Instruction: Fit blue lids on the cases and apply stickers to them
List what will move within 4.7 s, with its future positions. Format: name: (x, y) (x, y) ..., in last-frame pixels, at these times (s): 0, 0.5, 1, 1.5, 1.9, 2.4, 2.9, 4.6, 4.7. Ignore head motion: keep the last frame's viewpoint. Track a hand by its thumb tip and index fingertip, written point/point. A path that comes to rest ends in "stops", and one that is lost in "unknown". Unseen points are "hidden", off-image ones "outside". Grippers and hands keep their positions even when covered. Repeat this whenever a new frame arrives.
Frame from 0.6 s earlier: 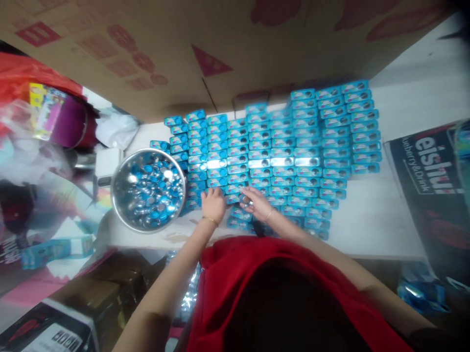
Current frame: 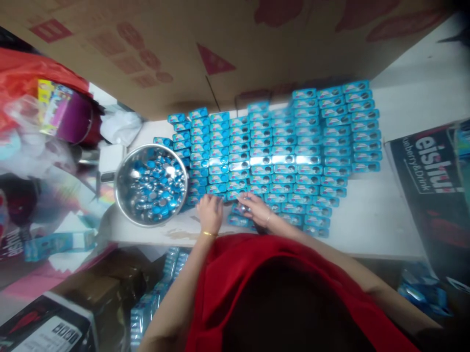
handful of blue lids: (245, 207) (247, 205) (250, 207) (250, 217) (257, 231) (270, 243) (269, 239) (271, 226) (274, 224)
left hand: (223, 201)/(223, 202) (227, 206)/(224, 196) (221, 201)/(217, 195) (222, 196)/(212, 192) (257, 244)/(261, 240) (238, 224)/(241, 221) (244, 219)/(237, 221) (263, 214)/(263, 215) (256, 202)/(254, 203)
right hand: (238, 198)/(242, 199) (240, 193)/(244, 196) (245, 197)/(249, 198) (243, 206)/(248, 207) (249, 222)/(253, 223) (265, 233)/(263, 233) (262, 226)/(262, 230) (270, 209)/(264, 218) (272, 212)/(268, 217)

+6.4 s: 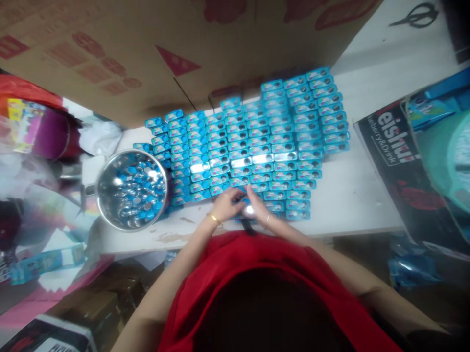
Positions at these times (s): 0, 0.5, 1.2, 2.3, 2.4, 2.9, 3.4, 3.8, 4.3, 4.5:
handful of blue lids: (246, 204) (245, 202) (240, 196) hidden hidden hidden hidden hidden hidden hidden
left hand: (240, 200)/(241, 196) (224, 177)/(219, 179) (230, 178)/(230, 180) (236, 179)/(240, 180) (234, 175)/(238, 176) (235, 179)/(235, 178) (222, 158)/(218, 160) (218, 161)/(216, 161) (191, 221)/(194, 222) (190, 222)/(193, 222)

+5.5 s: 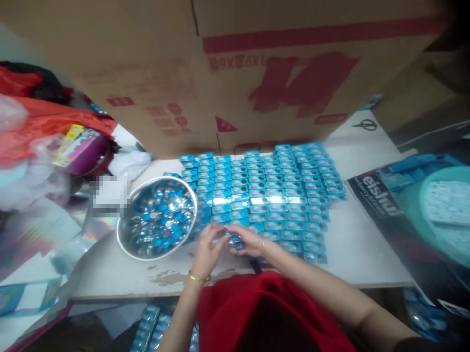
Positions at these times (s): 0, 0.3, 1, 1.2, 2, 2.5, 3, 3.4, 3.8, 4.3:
handful of blue lids: (236, 241) (263, 235) (265, 206) (266, 202) (262, 197) (263, 193) (264, 193) (261, 193) (262, 186) (261, 185)
left hand: (225, 235)/(226, 231) (256, 228)/(257, 231) (244, 188)/(242, 189) (244, 186)/(240, 187) (259, 188)/(260, 189) (254, 178)/(252, 182) (245, 179)/(237, 164) (246, 179)/(236, 162) (253, 174)/(251, 176) (245, 172)/(239, 174)
right hand: (224, 226)/(222, 234) (255, 219)/(253, 225) (263, 195)/(257, 199) (265, 191)/(260, 198) (260, 185)/(254, 194) (263, 181)/(259, 188) (262, 181)/(259, 187) (261, 180)/(255, 187) (263, 173)/(257, 181) (263, 172)/(256, 181)

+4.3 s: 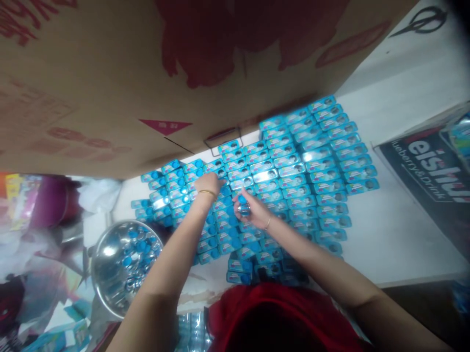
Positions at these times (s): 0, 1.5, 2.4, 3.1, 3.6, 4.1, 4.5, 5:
handful of blue lids: (243, 207) (241, 198) (247, 188) (257, 182) (257, 177) (256, 172) (261, 177) (256, 182)
small blue lid: hidden hidden (239, 180) (235, 158) (232, 144) stops
left hand: (224, 182)/(217, 184) (221, 170)/(220, 171) (242, 181)/(242, 183) (233, 145)/(226, 141) (244, 148)/(237, 144) (249, 161)/(247, 161) (238, 153)/(230, 153) (255, 174)/(254, 175)
right hand: (242, 187)/(236, 200) (236, 186)/(233, 191) (244, 176)/(244, 172) (257, 168)/(251, 172) (259, 158)/(255, 165) (261, 157)/(252, 159) (263, 162)/(252, 161) (260, 163)/(255, 161)

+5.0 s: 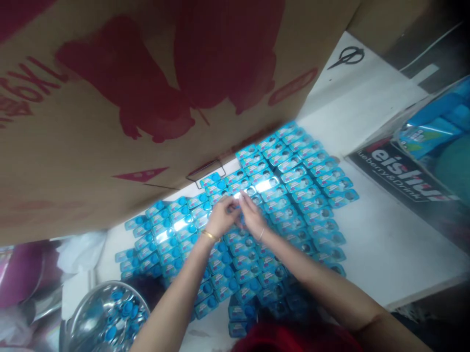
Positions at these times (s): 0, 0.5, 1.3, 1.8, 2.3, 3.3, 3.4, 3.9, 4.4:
handful of blue lids: (241, 215) (243, 215) (248, 225) (249, 227) (250, 228) (253, 236) hidden hidden hidden
left hand: (238, 208)/(238, 208) (225, 193)/(218, 196) (228, 203)/(225, 203) (241, 212)/(238, 208) (233, 216)/(234, 215) (245, 236)/(248, 234) (238, 226)/(240, 225) (238, 219)/(228, 220) outside
right hand: (240, 197)/(237, 193) (241, 207)/(237, 203) (246, 208)/(244, 203) unknown

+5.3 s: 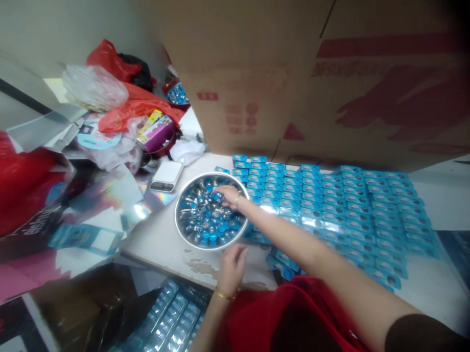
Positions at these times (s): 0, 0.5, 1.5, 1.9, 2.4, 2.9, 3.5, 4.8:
handful of blue lids: (218, 197) (271, 238) (350, 261) (347, 252) (351, 252) (361, 256) (364, 258) (358, 272)
left hand: (245, 249)/(248, 251) (262, 232)/(254, 233) (319, 209)/(310, 207) (339, 220)/(332, 216) (337, 235)/(340, 233) (323, 219)/(313, 216) (352, 247)/(348, 246) (318, 233)/(317, 233)
right hand: (216, 189)/(213, 195) (266, 221)/(262, 227) (349, 243)/(342, 241) (349, 239)/(342, 237) (349, 237)/(344, 240) (363, 238)/(350, 239) (366, 238)/(354, 242) (354, 258)/(350, 257)

